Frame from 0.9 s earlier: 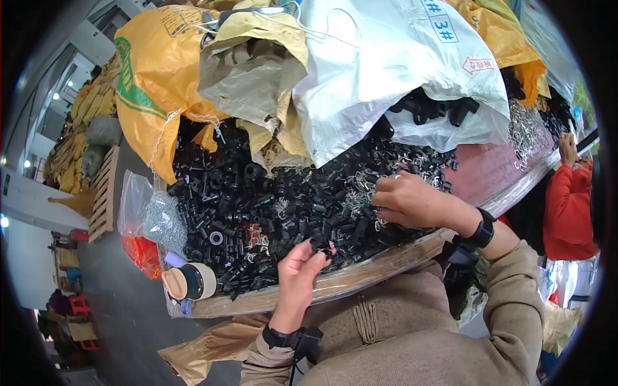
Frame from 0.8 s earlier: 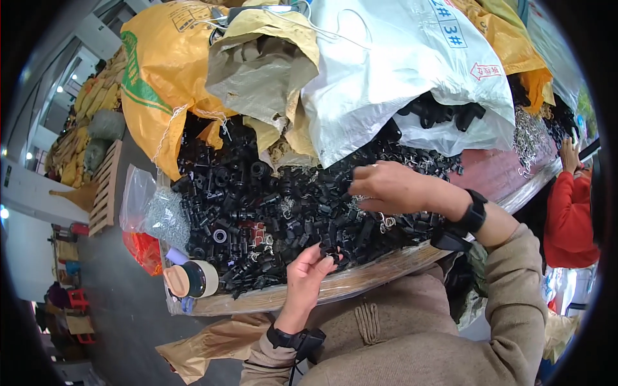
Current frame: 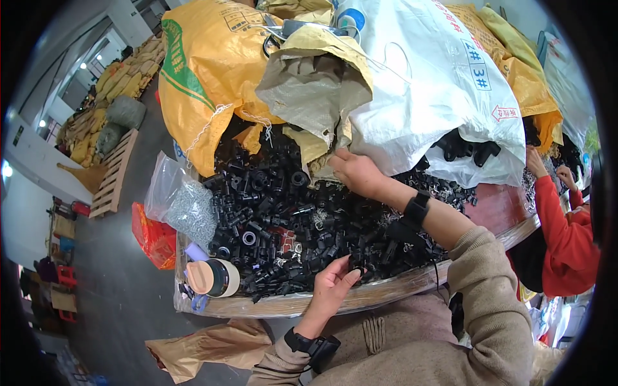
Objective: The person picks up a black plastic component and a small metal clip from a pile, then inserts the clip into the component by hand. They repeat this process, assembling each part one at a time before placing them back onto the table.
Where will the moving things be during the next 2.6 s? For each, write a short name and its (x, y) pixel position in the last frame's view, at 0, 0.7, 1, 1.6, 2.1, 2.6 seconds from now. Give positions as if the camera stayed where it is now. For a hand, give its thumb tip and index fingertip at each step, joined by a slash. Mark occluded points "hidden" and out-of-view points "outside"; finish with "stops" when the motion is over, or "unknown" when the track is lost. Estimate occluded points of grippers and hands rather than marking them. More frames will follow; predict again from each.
black plastic component: (355, 265) (401, 242) (408, 235) (400, 247) (405, 256) (413, 252)
small brass metal clip: hidden (419, 213) (422, 234) (407, 247) (425, 251) (419, 261)
left hand: (357, 272)/(356, 256) (401, 249)/(403, 241) (406, 244)/(411, 233) (399, 257)/(401, 244) (401, 266)/(402, 252) (413, 267)/(414, 256)
right hand: (340, 173)/(332, 164) (424, 218)/(423, 216) (425, 237)/(421, 236) (413, 247)/(408, 244) (431, 250)/(427, 252) (424, 260)/(422, 258)

